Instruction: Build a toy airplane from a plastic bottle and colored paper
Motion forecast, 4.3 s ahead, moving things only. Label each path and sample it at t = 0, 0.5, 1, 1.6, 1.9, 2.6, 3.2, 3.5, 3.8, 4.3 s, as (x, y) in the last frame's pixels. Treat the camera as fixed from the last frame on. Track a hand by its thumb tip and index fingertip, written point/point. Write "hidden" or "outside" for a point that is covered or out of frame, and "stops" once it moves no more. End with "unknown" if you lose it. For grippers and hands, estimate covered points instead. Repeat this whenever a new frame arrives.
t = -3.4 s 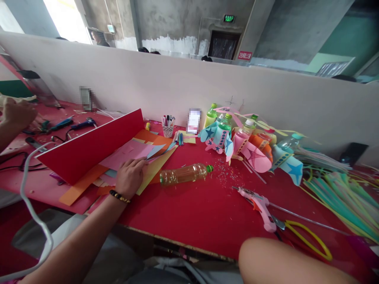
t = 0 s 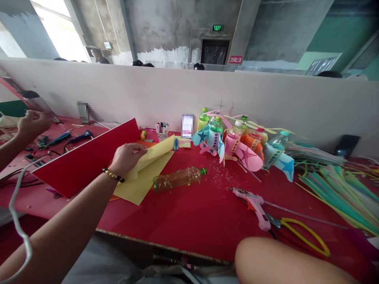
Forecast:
yellow paper sheet: (152, 158) (165, 153) (185, 217) (176, 207) (181, 217) (187, 219) (187, 228) (187, 226) (187, 227) (187, 224)
left hand: (147, 150)/(146, 153) (144, 170)/(150, 168) (151, 234)/(158, 233) (141, 229)/(152, 225) (136, 243)/(143, 241) (144, 232)/(143, 230) (146, 271)/(153, 251) (149, 250)/(153, 245) (149, 244)/(147, 249) (150, 239)/(150, 240)

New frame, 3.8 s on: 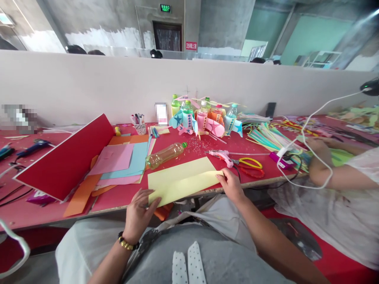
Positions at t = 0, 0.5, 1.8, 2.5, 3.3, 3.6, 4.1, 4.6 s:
left hand: (159, 198)/(158, 204) (159, 196)/(159, 199) (159, 197)/(169, 187) (179, 201)/(190, 188) (167, 197)/(185, 188) (175, 199)/(185, 187) stops
right hand: (218, 174)/(221, 178) (215, 171)/(217, 173) (213, 173)/(214, 167) (214, 172)/(214, 168) (211, 173)/(212, 168) (212, 173)/(213, 167) (197, 191)/(195, 175) (191, 202)/(188, 183)

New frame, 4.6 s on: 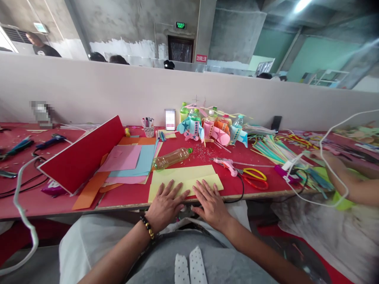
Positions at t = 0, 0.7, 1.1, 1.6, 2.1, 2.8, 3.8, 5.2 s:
yellow paper sheet: (184, 181) (185, 181) (185, 182) (186, 182) (186, 182) (185, 182) (187, 182) (187, 199)
left hand: (180, 204)/(190, 191) (180, 204)/(189, 192) (180, 203)/(189, 192) (175, 201)/(189, 193) (174, 201)/(191, 194) (175, 203)/(191, 194) (157, 205)/(177, 195) (156, 218)/(153, 221)
right hand: (193, 207)/(192, 188) (194, 208)/(193, 189) (193, 209)/(193, 189) (194, 210)/(194, 191) (193, 210)/(192, 191) (189, 214)/(189, 190) (206, 208)/(204, 189) (230, 210)/(230, 201)

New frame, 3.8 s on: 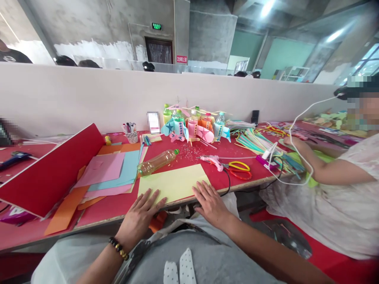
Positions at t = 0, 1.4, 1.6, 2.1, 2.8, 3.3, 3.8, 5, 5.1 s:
yellow paper sheet: (175, 184) (176, 201) (176, 204) (179, 206) (177, 209) (177, 208) (175, 199) (156, 196) (152, 195)
left hand: (146, 213)/(165, 199) (144, 226)/(142, 231) (143, 230)/(142, 235) (140, 227)/(139, 234) (141, 228)/(137, 238) (143, 227)/(146, 227) (143, 233)/(143, 232) (136, 222)/(142, 218) (132, 222)/(138, 218)
right hand: (196, 207)/(192, 188) (218, 204)/(218, 196) (214, 201)/(212, 205) (210, 206)/(210, 209) (208, 208)/(208, 210) (209, 206)/(208, 208) (209, 194)/(208, 195) (190, 166)/(193, 169) (189, 162)/(189, 166)

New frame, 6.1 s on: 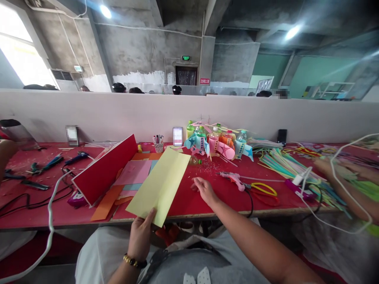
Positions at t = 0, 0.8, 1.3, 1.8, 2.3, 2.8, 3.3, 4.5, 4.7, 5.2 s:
yellow paper sheet: (161, 185) (185, 193) (184, 195) (186, 187) (186, 186) (185, 187) hidden (189, 186) stops
scissors with red and yellow handles: (259, 191) (259, 191) (259, 191) (259, 191) (262, 192) (297, 224) (249, 244) (240, 241) (240, 241) (237, 237)
left hand: (158, 209)/(159, 207) (163, 214)/(160, 225) (187, 228)/(199, 210) (197, 218)/(202, 202) (198, 214)/(201, 200) (201, 218)/(200, 201) unknown
right hand: (196, 178)/(191, 181) (196, 182)/(201, 171) (195, 183)/(199, 171) (231, 175)/(231, 169) (273, 196)/(259, 188) (295, 230)/(292, 231) (261, 238)/(256, 272) (252, 224)/(247, 265) (252, 227)/(244, 267) (248, 222)/(236, 257)

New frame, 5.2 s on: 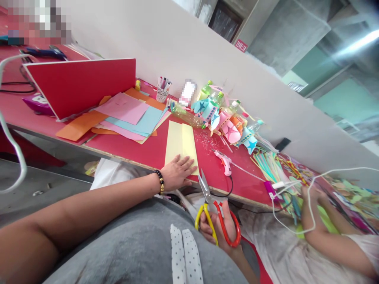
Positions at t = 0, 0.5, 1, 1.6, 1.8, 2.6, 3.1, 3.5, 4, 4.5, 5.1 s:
yellow paper sheet: (181, 147) (183, 147) (185, 147) (185, 148) (186, 148) (185, 151) (186, 155) (186, 155) (184, 164) (183, 166) (181, 167)
scissors with red and yellow handles: (212, 208) (212, 203) (213, 196) (215, 196) (215, 192) (216, 195) (216, 198) (217, 189) (217, 200) (217, 192) (221, 192)
left hand: (192, 183)/(197, 168) (191, 182)/(197, 168) (189, 181)/(197, 168) (186, 178)/(196, 168) (186, 179)/(197, 168) (194, 163)/(194, 151) (194, 167)/(196, 155) (194, 168)/(197, 156) (197, 168)/(199, 157) unknown
right hand: (225, 200)/(203, 221) (221, 195)/(200, 210) (216, 188)/(198, 200) (216, 186)/(197, 197) (215, 184)/(197, 193) (216, 186)/(198, 194) (215, 187)/(197, 195) (217, 181)/(200, 186) (217, 191)/(197, 199) (214, 184)/(199, 194) (217, 183)/(200, 194)

